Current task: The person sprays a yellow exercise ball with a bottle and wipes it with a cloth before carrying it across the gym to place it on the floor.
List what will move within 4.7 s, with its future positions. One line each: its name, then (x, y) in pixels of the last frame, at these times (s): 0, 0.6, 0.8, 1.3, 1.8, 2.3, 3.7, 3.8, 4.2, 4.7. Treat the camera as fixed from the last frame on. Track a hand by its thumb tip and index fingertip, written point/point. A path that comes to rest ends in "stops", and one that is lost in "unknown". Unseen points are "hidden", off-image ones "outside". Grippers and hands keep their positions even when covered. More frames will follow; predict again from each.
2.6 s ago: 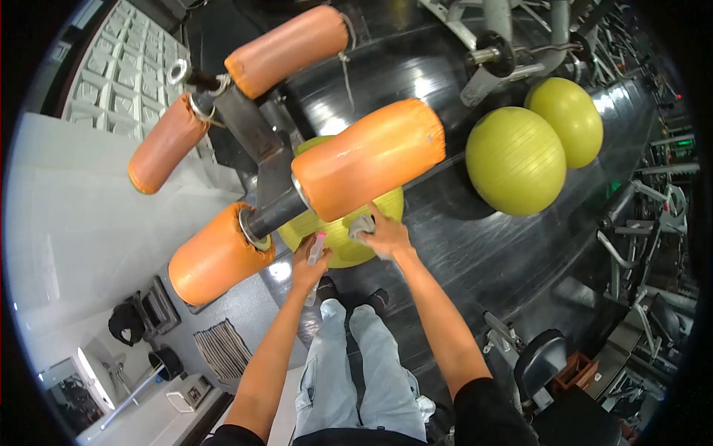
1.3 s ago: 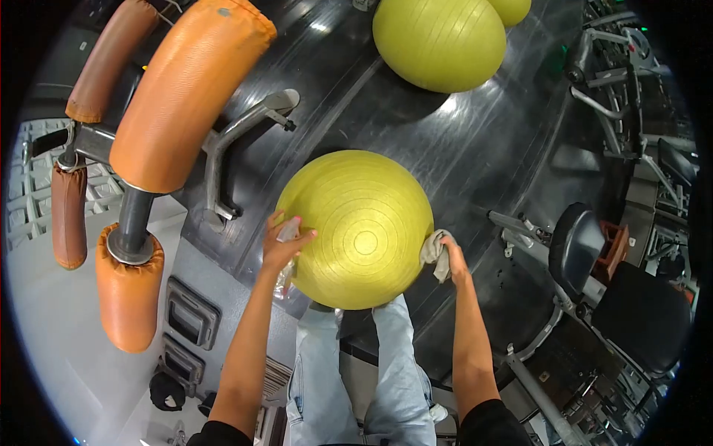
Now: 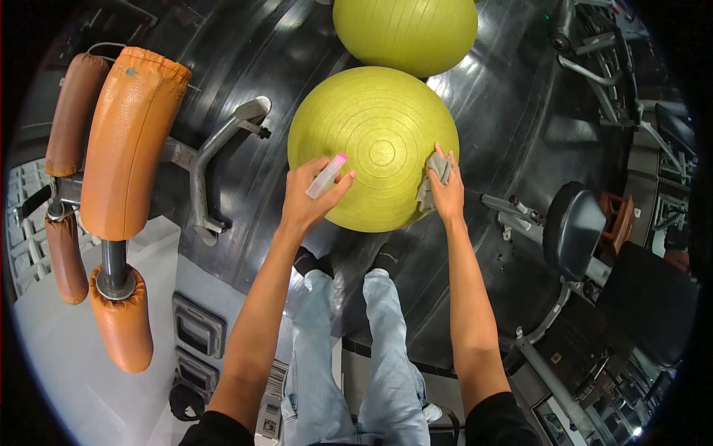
yellow exercise ball: (373, 149) (374, 146) (373, 143) (373, 144) (378, 142) (383, 141) (371, 115) (373, 114) (377, 119) (383, 122)
clear spray bottle with pink nozzle: (320, 184) (320, 171) (353, 185) (372, 171) (306, 198) (315, 194) (313, 148) (318, 144) (322, 144) (325, 151)
grey cloth: (435, 178) (430, 174) (432, 170) (425, 176) (445, 173) (453, 173) (387, 93) (363, 110) (437, 131) (407, 141)
left hand: (351, 176)/(335, 181) (355, 162)/(337, 173) (390, 176)/(369, 181) (398, 166)/(379, 176) (337, 183)/(322, 196) (343, 186)/(329, 190) (343, 159)/(319, 134) (348, 155)/(321, 131) (356, 154)/(327, 135) (360, 161)/(334, 137)
right hand: (431, 169)/(438, 144) (426, 165)/(436, 140) (425, 163)/(441, 137) (421, 169)/(444, 151) (441, 162)/(463, 150) (450, 163)/(476, 156) (383, 114)/(376, 94) (363, 130)/(351, 116) (439, 149)/(430, 123) (420, 166)/(398, 147)

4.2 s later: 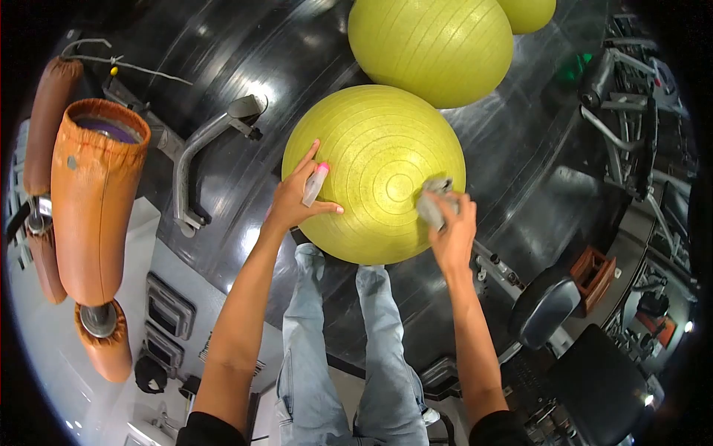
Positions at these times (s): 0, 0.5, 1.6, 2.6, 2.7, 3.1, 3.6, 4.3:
clear spray bottle with pink nozzle: (309, 192) (310, 198) (311, 187) (300, 191) (296, 184) (299, 200) (309, 206) (309, 202)
grey cloth: (436, 202) (400, 207) (423, 227) (367, 245) (391, 250) (466, 213) (396, 116) (351, 145)
left hand: (343, 210)/(315, 180) (346, 217)/(323, 181) (343, 208)/(326, 171) (329, 203)/(311, 183) (327, 196)/(308, 178) (331, 212)/(309, 171) (339, 213)/(315, 189) (339, 210)/(315, 190)
right hand: (432, 220)/(430, 194) (407, 235)/(389, 215) (420, 246)/(414, 226) (370, 268)/(353, 249) (391, 270)/(380, 251) (465, 203)/(473, 199) (392, 121)/(396, 110) (348, 152)/(344, 139)

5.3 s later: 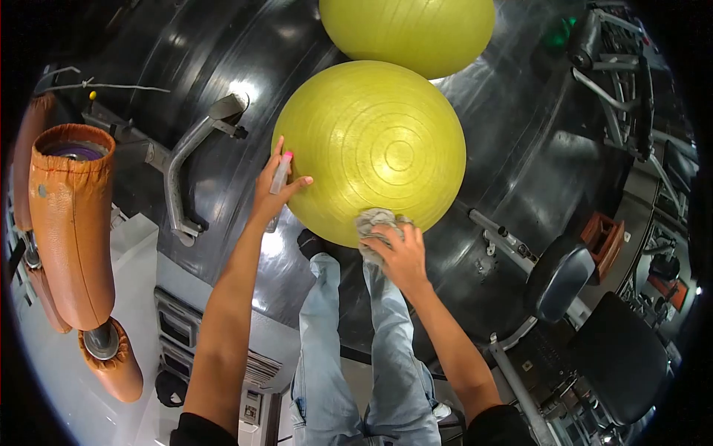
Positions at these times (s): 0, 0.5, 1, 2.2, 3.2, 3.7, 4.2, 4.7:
yellow exercise ball: (369, 154) (376, 158) (387, 162) (368, 174) (409, 153) (417, 146) (412, 153) (402, 157)
clear spray bottle with pink nozzle: (277, 186) (310, 148) (325, 172) (287, 216) (342, 169) (349, 148) (325, 145) (380, 118)
grey cloth: (377, 232) (373, 239) (452, 160) (448, 153) (447, 115) (417, 150) (421, 232) (364, 236)
left hand: (311, 180)/(287, 176) (358, 170)/(334, 113) (372, 194)/(347, 145) (326, 214)/(305, 192) (392, 189)/(362, 155) (401, 169)/(365, 134) (363, 162)/(338, 131) (415, 158)/(414, 103)
right hand: (376, 248)/(366, 241) (374, 253)/(372, 233) (448, 166)/(459, 150) (445, 159)/(454, 143) (448, 128)/(444, 104) (420, 170)/(405, 143) (417, 246)/(409, 228) (358, 249)/(352, 232)

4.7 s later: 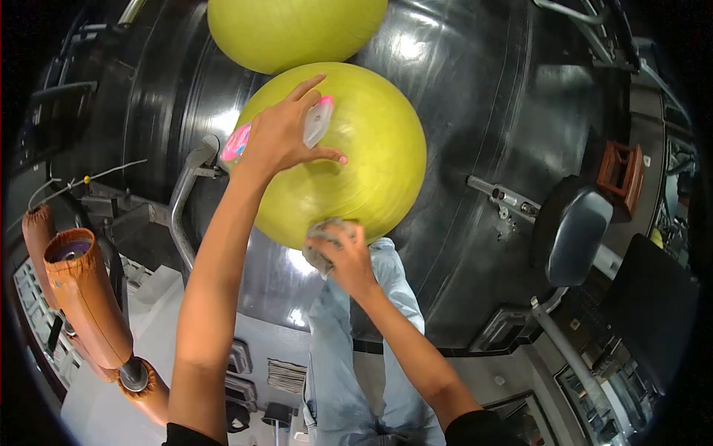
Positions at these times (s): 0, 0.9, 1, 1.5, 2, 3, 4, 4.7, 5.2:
yellow exercise ball: (331, 157) (330, 160) (328, 159) (327, 176) (347, 202) (351, 187) (371, 155) (370, 139) (380, 146)
clear spray bottle with pink nozzle: (285, 132) (280, 131) (275, 130) (294, 191) (278, 205) (303, 169) (323, 146) (316, 137) (313, 122)
grey cloth: (326, 243) (405, 206) (392, 230) (388, 144) (440, 184) (354, 199) (383, 135) (349, 205) (403, 236)
left hand: (336, 156)/(317, 101) (328, 161)/(310, 100) (324, 162)/(306, 101) (346, 215)/(324, 163) (320, 220)/(296, 181) (350, 167)/(322, 132) (368, 138)/(346, 110) (377, 143)/(348, 100) (362, 135)/(329, 96)
right hand: (326, 256)/(310, 243) (404, 204)/(413, 202) (396, 219)/(402, 214) (388, 152)/(390, 134) (438, 190)/(445, 176) (362, 215)/(342, 196) (389, 157)/(372, 131) (345, 220)/(333, 208) (394, 247)/(395, 236)

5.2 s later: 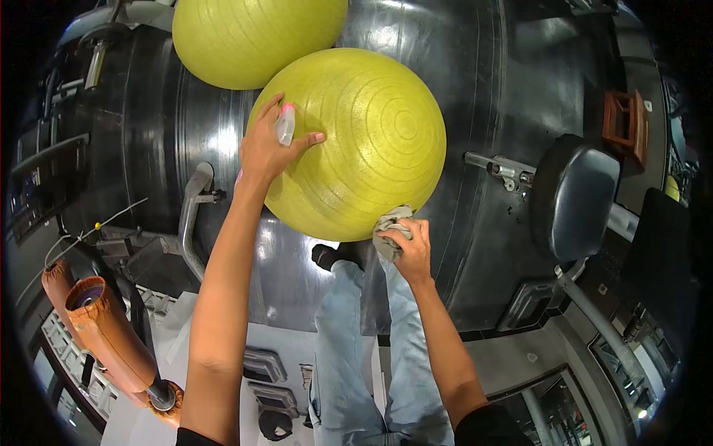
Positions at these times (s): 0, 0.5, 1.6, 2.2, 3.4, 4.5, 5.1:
yellow exercise ball: (346, 145) (339, 172) (332, 193) (332, 180) (325, 154) (345, 190) (307, 188)
clear spray bottle with pink nozzle: (274, 138) (234, 196) (274, 230) (274, 206) (259, 153) (286, 258) (242, 247)
grey cloth: (392, 231) (422, 228) (370, 136) (350, 135) (319, 185) (418, 139) (435, 198)
left hand: (322, 139)/(286, 109) (272, 168)/(247, 169) (326, 239)/(288, 196) (315, 201)/(285, 182) (291, 136)/(265, 124) (266, 205)/(290, 214) (262, 234)/(248, 232)
right hand: (385, 243)/(382, 232) (424, 221)/(427, 205) (382, 140)/(368, 120) (358, 150)/(338, 129) (329, 199)/(303, 177) (407, 118)/(407, 131) (426, 198)/(428, 185)

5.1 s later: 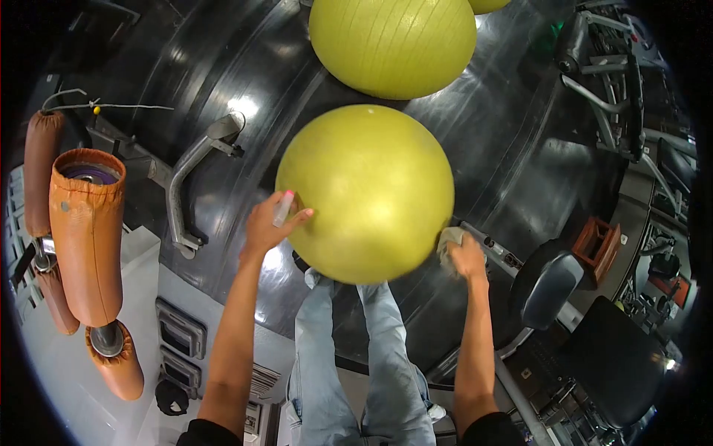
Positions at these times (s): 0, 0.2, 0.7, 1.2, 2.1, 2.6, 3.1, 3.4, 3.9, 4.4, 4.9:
yellow exercise ball: (364, 194) (378, 208) (371, 232) (362, 218) (366, 176) (370, 177) (369, 177) (363, 175) (366, 174) (378, 175) (369, 171)
clear spray bottle with pink nozzle: (280, 215) (293, 235) (297, 190) (265, 212) (323, 190) (308, 195) (281, 240) (321, 249) (320, 240) (317, 211) (302, 211)
grey cloth: (451, 248) (448, 223) (465, 232) (459, 245) (409, 212) (415, 209) (412, 210) (422, 209) (432, 206) (426, 171) (373, 202)
left hand: (311, 213)/(290, 204) (322, 233)/(301, 228) (321, 179)/(295, 176) (305, 189)/(283, 198) (361, 190)/(339, 188) (345, 188)/(325, 203) (306, 221)/(296, 235) (352, 242)/(334, 246) (353, 234)/(334, 231) (349, 223)/(320, 189) (332, 222)/(305, 192)
right hand: (447, 245)/(447, 235) (448, 220)/(454, 188) (465, 222)/(457, 218) (462, 234)/(446, 234) (405, 216)/(407, 181) (413, 210)/(414, 177) (410, 213)/(410, 178) (429, 208)/(428, 190) (440, 203)/(435, 191) (419, 184)/(425, 158) (375, 224)/(356, 208)

